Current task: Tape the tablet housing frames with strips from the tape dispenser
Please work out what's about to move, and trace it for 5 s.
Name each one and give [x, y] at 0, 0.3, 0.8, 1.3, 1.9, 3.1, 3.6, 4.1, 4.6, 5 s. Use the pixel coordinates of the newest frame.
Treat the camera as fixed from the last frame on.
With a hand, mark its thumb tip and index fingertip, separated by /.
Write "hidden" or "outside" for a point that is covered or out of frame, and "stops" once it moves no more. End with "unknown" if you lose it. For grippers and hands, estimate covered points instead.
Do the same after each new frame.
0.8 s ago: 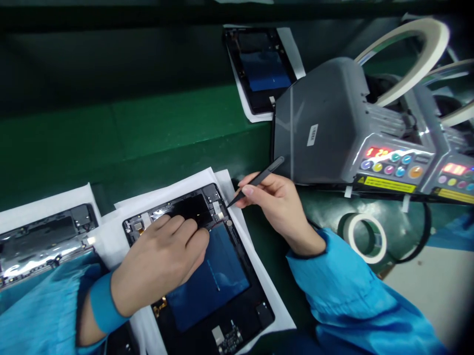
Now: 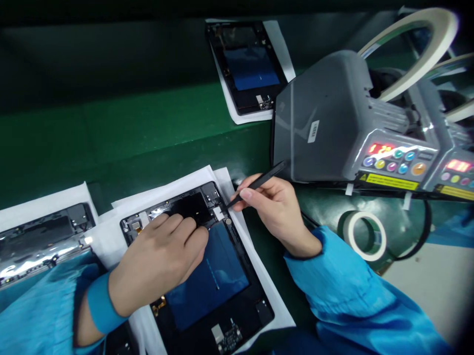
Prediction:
black tablet housing on white sheet: [50, 264] [50, 264] [50, 264] [50, 264] [50, 264] hidden [163, 280] [183, 284] [187, 293] [187, 293]
black tweezers: [257, 183] [254, 180] [251, 180] [252, 179] [364, 229] [302, 214] stops
small white tape strip: [350, 188] [350, 188] [350, 188] [350, 188] [350, 188] [350, 188] [350, 188] [370, 196] [220, 217] [254, 221]
left hand: [202, 239]/[199, 238] [201, 241]/[198, 239] [202, 241]/[199, 239] [210, 240]/[210, 214] [216, 239]/[214, 205] unknown
right hand: [242, 192]/[241, 192] [239, 185]/[241, 185] [234, 187]/[237, 187] [235, 187]/[238, 188] [300, 230]/[306, 222] [233, 313]/[223, 278] [363, 267]/[380, 255] [370, 210]/[363, 206] [230, 220]/[223, 215] [263, 221]/[252, 222]

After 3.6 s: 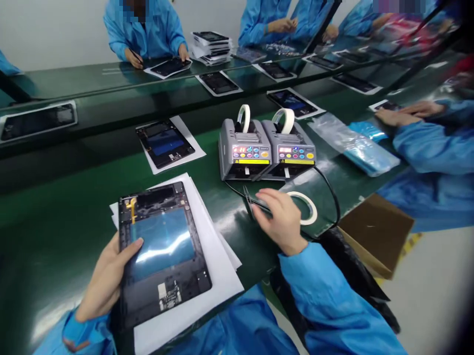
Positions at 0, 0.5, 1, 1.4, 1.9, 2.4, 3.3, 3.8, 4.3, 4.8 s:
black tablet housing on white sheet: [161, 252] [173, 248] [171, 241] stops
small white tape strip: [247, 171] [247, 172] [187, 197] [201, 195] [206, 194] [192, 205] [193, 206] [192, 213] [191, 210] [191, 216]
left hand: [149, 233]/[144, 222] [137, 254]/[140, 239] [186, 222]/[188, 210] [178, 209]/[186, 215] [189, 205]/[188, 213] [188, 204]/[186, 208] [185, 204]/[184, 207] [187, 204]/[184, 209] [183, 204]/[186, 207] [183, 208]/[185, 213]
right hand: [254, 206]/[254, 196] [251, 179]/[247, 178] [192, 199]/[189, 197] [207, 195]/[202, 196] [210, 195]/[205, 196] [194, 204]/[193, 203] [195, 206]/[190, 203] [195, 214]/[193, 205] [195, 211]/[191, 205] [194, 217]/[191, 210]

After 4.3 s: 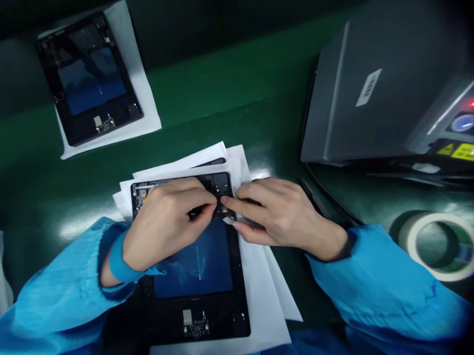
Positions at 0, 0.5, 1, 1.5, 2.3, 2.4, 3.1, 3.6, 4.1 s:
small white tape strip: [228, 220] [225, 228] [221, 200] [219, 196] [217, 201] [214, 206] [222, 195] [222, 195] hidden
small white tape strip: outside outside outside outside outside outside outside outside [149, 211]
left hand: [213, 203]/[217, 207] [212, 209]/[214, 212] [208, 205]/[207, 214] [208, 204]/[206, 213] [208, 206]/[206, 214] [207, 210]/[205, 216] [211, 203]/[210, 204] [215, 207]/[212, 204] [135, 241]/[134, 211]
right hand: [235, 220]/[226, 202] [231, 228]/[224, 207] [231, 202]/[226, 189] [227, 200]/[223, 192] [224, 203]/[222, 199] [220, 206]/[219, 203] [394, 261]/[431, 256] outside [161, 229]/[158, 221]

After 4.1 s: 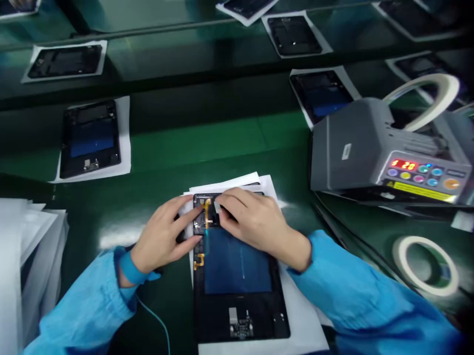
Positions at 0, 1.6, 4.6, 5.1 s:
black tablet housing on white sheet: [90, 138] [49, 149] [248, 257] [248, 257]
small white tape strip: [217, 206] [202, 206] hidden hidden
small white tape strip: hidden hidden [396, 185] [348, 195]
left hand: [193, 234]/[196, 209] [83, 164]/[80, 180] unknown
right hand: [231, 216]/[224, 213] [223, 225]/[204, 214] [401, 196]/[392, 194] [354, 205]/[348, 201]

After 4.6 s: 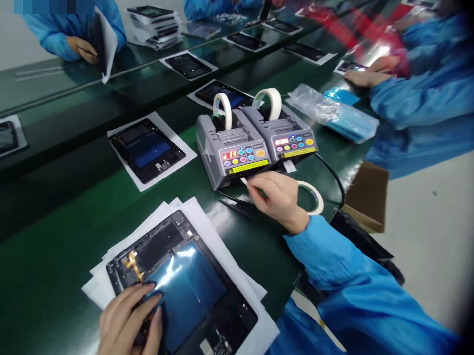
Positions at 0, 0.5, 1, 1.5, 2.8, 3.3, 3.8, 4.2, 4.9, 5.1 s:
small white tape strip: [244, 180] [225, 201] [131, 270] [134, 261] [196, 241] [197, 241] [198, 237] [197, 239] [193, 252] [196, 254]
right hand: [249, 186]/[245, 187] [233, 205]/[226, 206] [133, 275]/[132, 270] [140, 261]/[138, 258] [199, 239]/[189, 230] [199, 238]/[188, 231] [201, 236]/[189, 228] [200, 238]/[189, 229] [197, 249]/[188, 233] [198, 250]/[189, 236]

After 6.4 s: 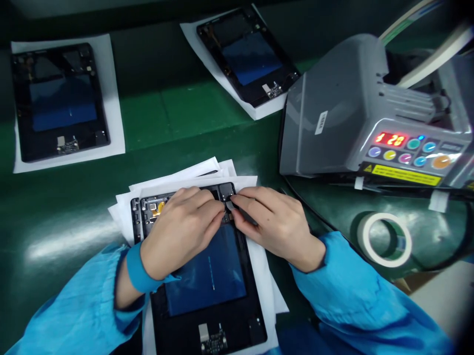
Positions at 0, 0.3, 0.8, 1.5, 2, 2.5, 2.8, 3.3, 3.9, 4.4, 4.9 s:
black tablet housing on white sheet: [60, 102] [60, 102] [60, 102] [60, 102] [60, 102] [60, 102] [60, 102] outside [157, 225] [213, 281] [222, 290]
small white tape strip: [438, 201] [438, 201] [438, 201] [274, 247] [159, 208] [162, 209] [160, 210] [160, 210] hidden hidden hidden
left hand: [222, 214]/[219, 216] [222, 212]/[219, 214] [234, 213]/[222, 205] [143, 255]/[145, 228] [151, 258]/[153, 221] [151, 257]/[154, 222] [109, 233]/[104, 200] outside outside outside [156, 279]/[154, 243]
right hand: [236, 208]/[231, 201] [234, 207]/[230, 207] [399, 223]/[421, 209] [294, 262]/[288, 260] [160, 214]/[157, 208] [159, 215]/[160, 210] [170, 229]/[157, 218] [214, 280]/[195, 274] [263, 339]/[254, 281] [261, 294]/[266, 258] [266, 283]/[246, 260]

